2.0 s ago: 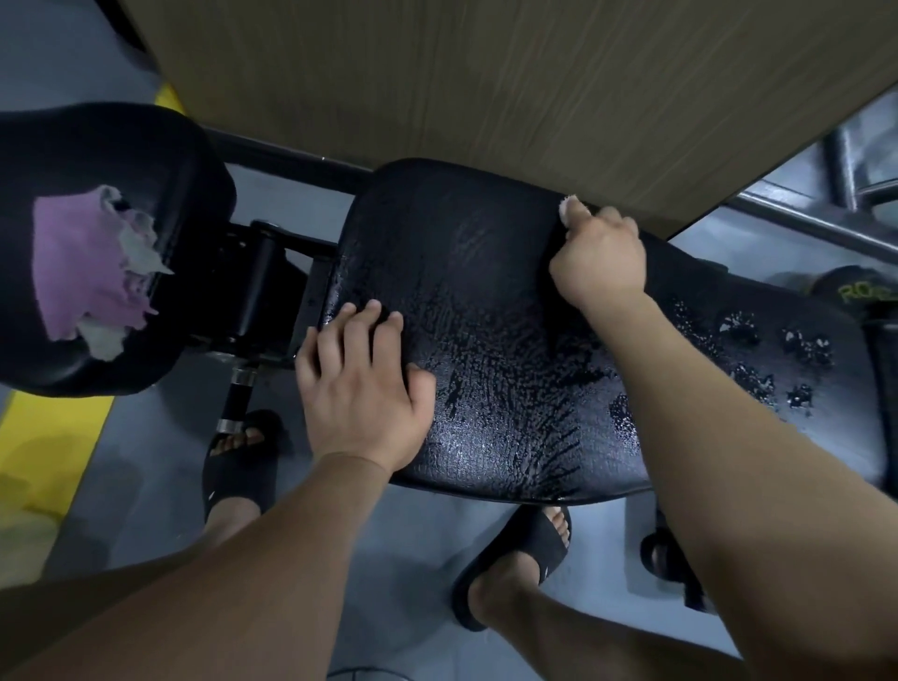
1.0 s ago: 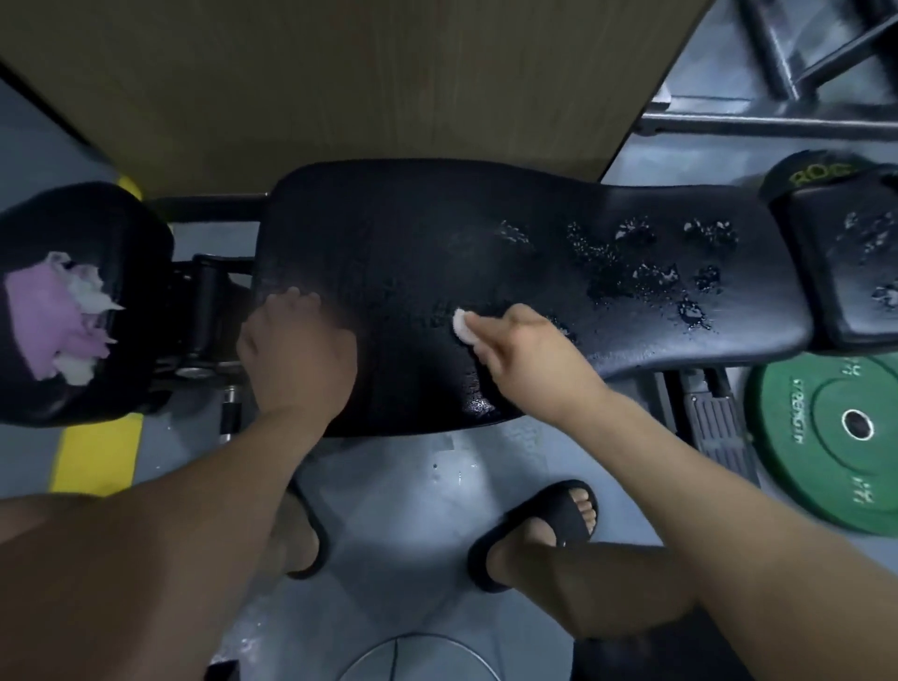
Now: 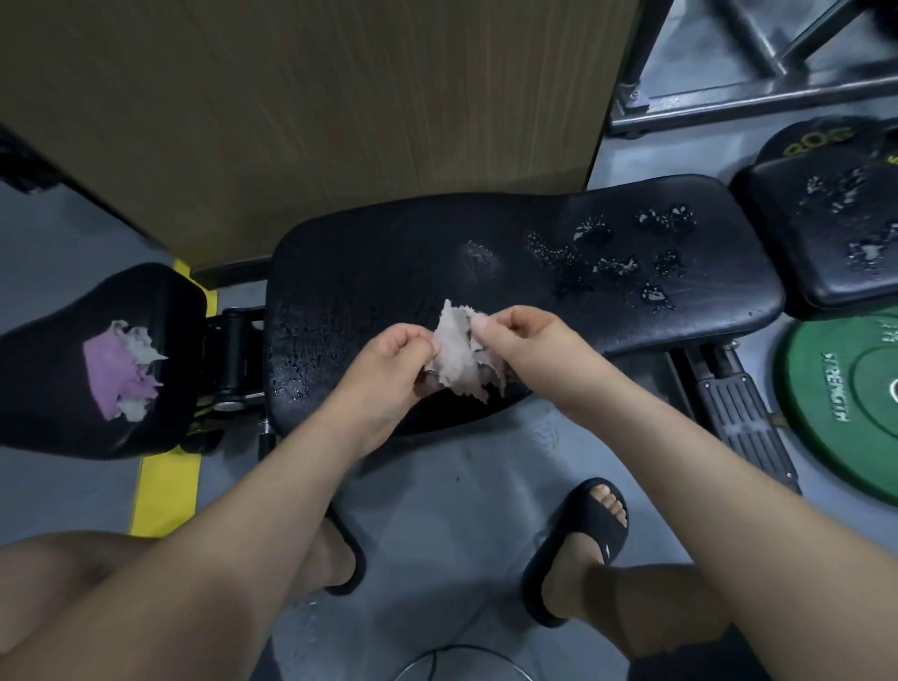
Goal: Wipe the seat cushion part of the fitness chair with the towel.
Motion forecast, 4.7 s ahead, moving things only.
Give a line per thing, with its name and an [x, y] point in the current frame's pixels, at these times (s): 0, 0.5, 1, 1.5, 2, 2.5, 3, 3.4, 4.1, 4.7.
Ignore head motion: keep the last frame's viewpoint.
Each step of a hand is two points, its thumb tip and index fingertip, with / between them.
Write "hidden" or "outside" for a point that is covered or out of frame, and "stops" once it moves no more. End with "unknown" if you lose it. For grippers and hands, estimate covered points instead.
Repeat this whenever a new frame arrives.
small off-white towel: [462, 352] [471, 361] [447, 376] [479, 358] [528, 329] [472, 338] [509, 298] [486, 277] [460, 274] [433, 287]
left hand: [434, 345]/[442, 347] [434, 366]/[462, 355] [414, 365]/[418, 361] [396, 341]/[392, 318] [392, 350]/[375, 313] [388, 351]/[371, 312] [389, 351]/[371, 313] [390, 351]/[372, 307] [385, 339]/[371, 300] [382, 339]/[368, 300]
right hand: [475, 315]/[481, 340] [521, 302]/[523, 300] [479, 355]/[482, 353] [467, 382]/[469, 357] [530, 340]/[542, 312] [501, 363]/[472, 341] [534, 312]/[515, 289] [503, 289]/[485, 280] [482, 289]/[457, 276] [455, 293]/[433, 285]

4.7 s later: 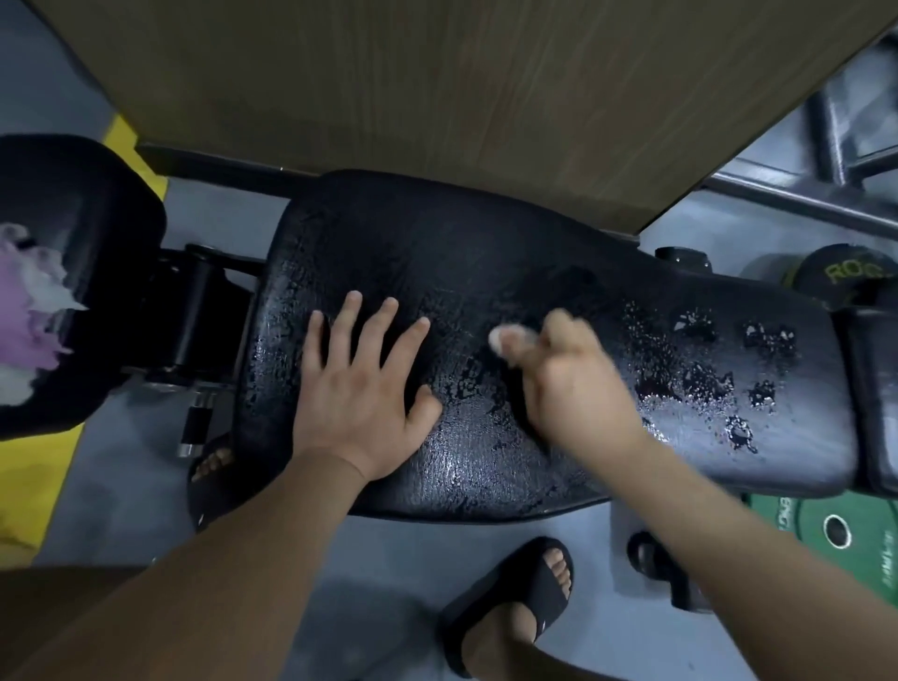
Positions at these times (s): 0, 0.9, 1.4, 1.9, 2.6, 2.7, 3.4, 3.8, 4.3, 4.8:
small off-white towel: [507, 338] [468, 334] [479, 448] [468, 432] [547, 236] [501, 246] [496, 200] [624, 238] [637, 255] [587, 273]
right hand: [534, 359]/[508, 336] [498, 350]/[458, 328] [504, 479]/[463, 449] [502, 451]/[453, 424] [564, 272]/[547, 254] [521, 280]/[500, 259] [496, 229]/[499, 209] [622, 268]/[629, 256] [634, 287]/[627, 269] [600, 308]/[586, 292]

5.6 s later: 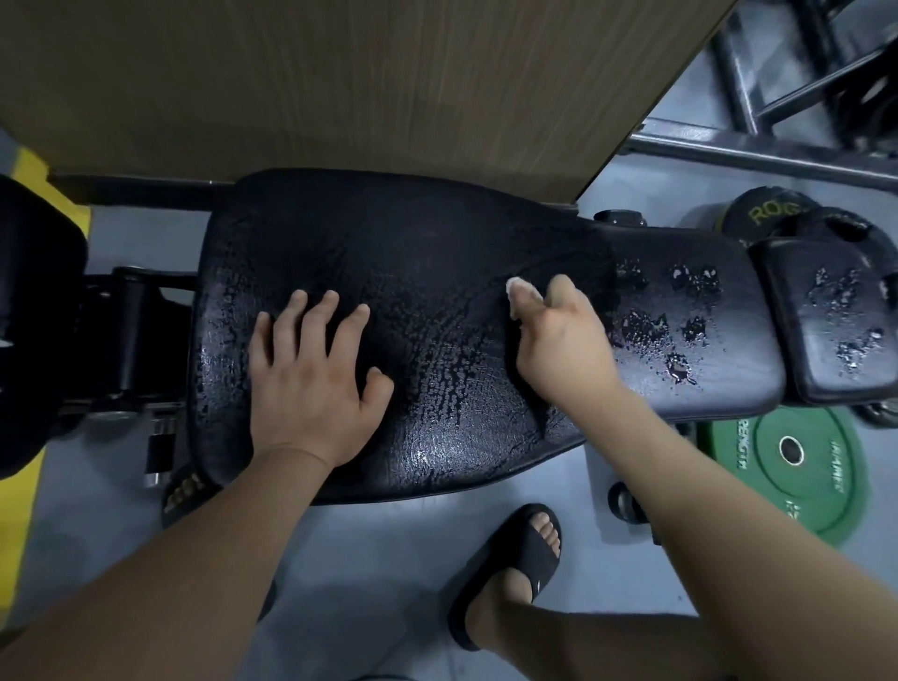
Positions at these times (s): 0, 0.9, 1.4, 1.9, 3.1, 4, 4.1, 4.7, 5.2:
small off-white towel: [521, 291] [549, 308] [565, 326] [505, 368] [621, 377] [671, 379] [637, 391] [694, 353] [666, 343]
left hand: [370, 366]/[352, 310] [370, 366]/[353, 310] [370, 366]/[353, 309] [371, 367]/[353, 310] [518, 371]/[517, 330] [521, 371]/[513, 326] stops
right hand: [541, 330]/[523, 308] [571, 343]/[551, 312] [581, 362]/[568, 343] [531, 405]/[509, 373] [634, 420]/[615, 384] [692, 408]/[671, 385] [648, 420]/[635, 398] [721, 388]/[692, 357] [683, 380]/[659, 346]

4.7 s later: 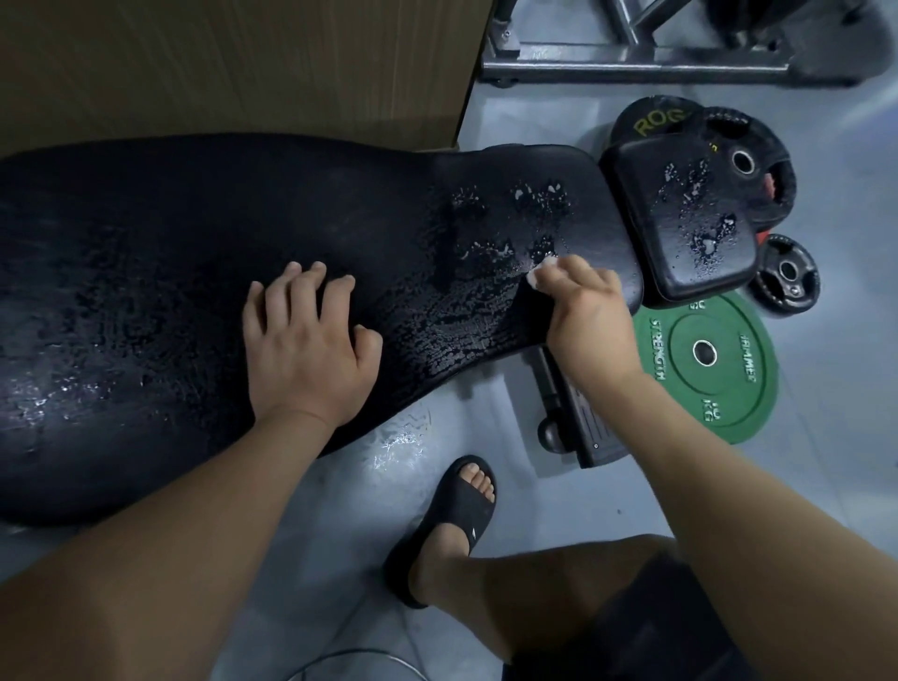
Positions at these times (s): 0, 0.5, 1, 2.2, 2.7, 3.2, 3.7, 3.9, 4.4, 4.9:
small off-white towel: [542, 272] [509, 266] [420, 291] [413, 263] [433, 232] [475, 201] [446, 192] [424, 191] [424, 154] [319, 163]
right hand: [572, 302]/[541, 277] [529, 301]/[504, 271] [456, 320]/[421, 290] [439, 293]/[410, 260] [465, 260]/[434, 221] [496, 237]/[479, 193] [459, 228]/[441, 185] [452, 223]/[424, 181] [455, 184]/[426, 150] [360, 202]/[312, 175]

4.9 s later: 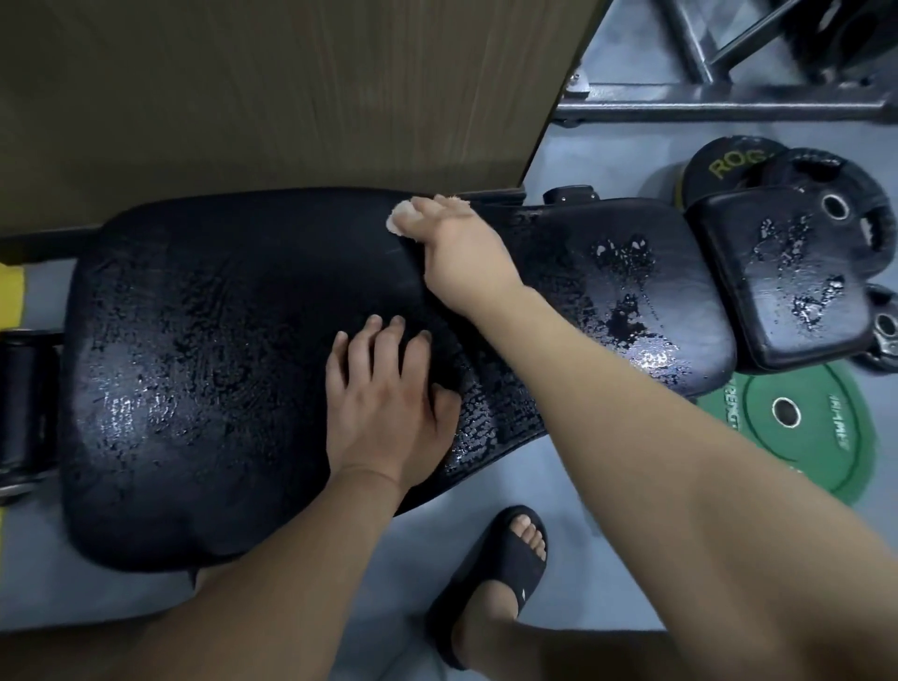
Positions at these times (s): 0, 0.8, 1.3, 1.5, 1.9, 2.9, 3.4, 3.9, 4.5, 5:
small off-white towel: [403, 218] [488, 363] [478, 397] [481, 424] [393, 596] [344, 557] [440, 493] [346, 534] [260, 571] [302, 555]
left hand: [432, 388]/[412, 338] [431, 383]/[413, 341] [429, 390]/[417, 344] [366, 445]/[372, 384] [244, 549]/[246, 468] [248, 541]/[262, 438] [246, 538]/[265, 437] [247, 544]/[251, 438] [264, 563]/[237, 566] [327, 554]/[310, 547]
right hand: [439, 255]/[394, 228] [534, 383]/[486, 362] [525, 428]/[471, 402] [499, 448]/[480, 410] [412, 588]/[437, 542] [377, 555]/[391, 547] [438, 502]/[450, 485] [360, 536]/[350, 522] [281, 575]/[266, 577] [306, 510]/[305, 483]

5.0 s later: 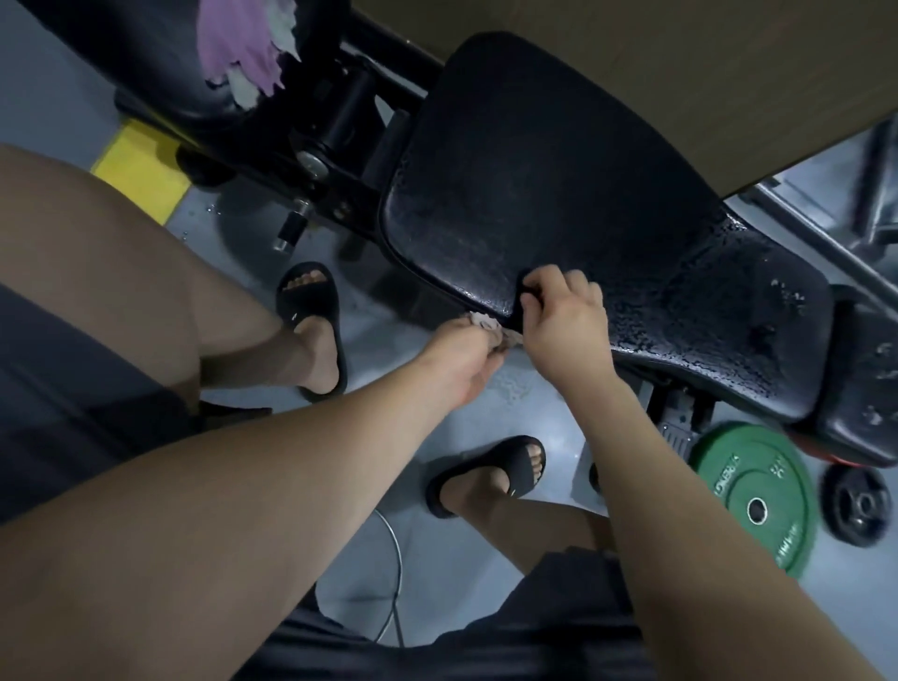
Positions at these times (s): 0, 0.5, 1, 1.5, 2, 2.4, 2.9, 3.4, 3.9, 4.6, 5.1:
small off-white towel: [490, 330] [500, 331] [417, 284] [364, 207] [389, 261] [468, 310] [381, 237] [383, 206] [390, 207] [391, 162] [400, 183]
left hand: [500, 341]/[505, 326] [492, 335]/[502, 315] [423, 298]/[425, 265] [378, 235]/[372, 197] [415, 274]/[414, 264] [480, 322]/[487, 305] [398, 251]/[379, 225] [359, 214]/[371, 211] [415, 211]/[381, 202] [371, 166]/[384, 152] [386, 192]/[393, 159]
right hand: [531, 299]/[533, 285] [527, 296]/[531, 279] [493, 283]/[511, 245] [487, 282]/[507, 245] [488, 281]/[508, 243] [487, 280]/[506, 241] [476, 243]/[504, 206] [479, 242]/[510, 206] [461, 227]/[496, 193] stops

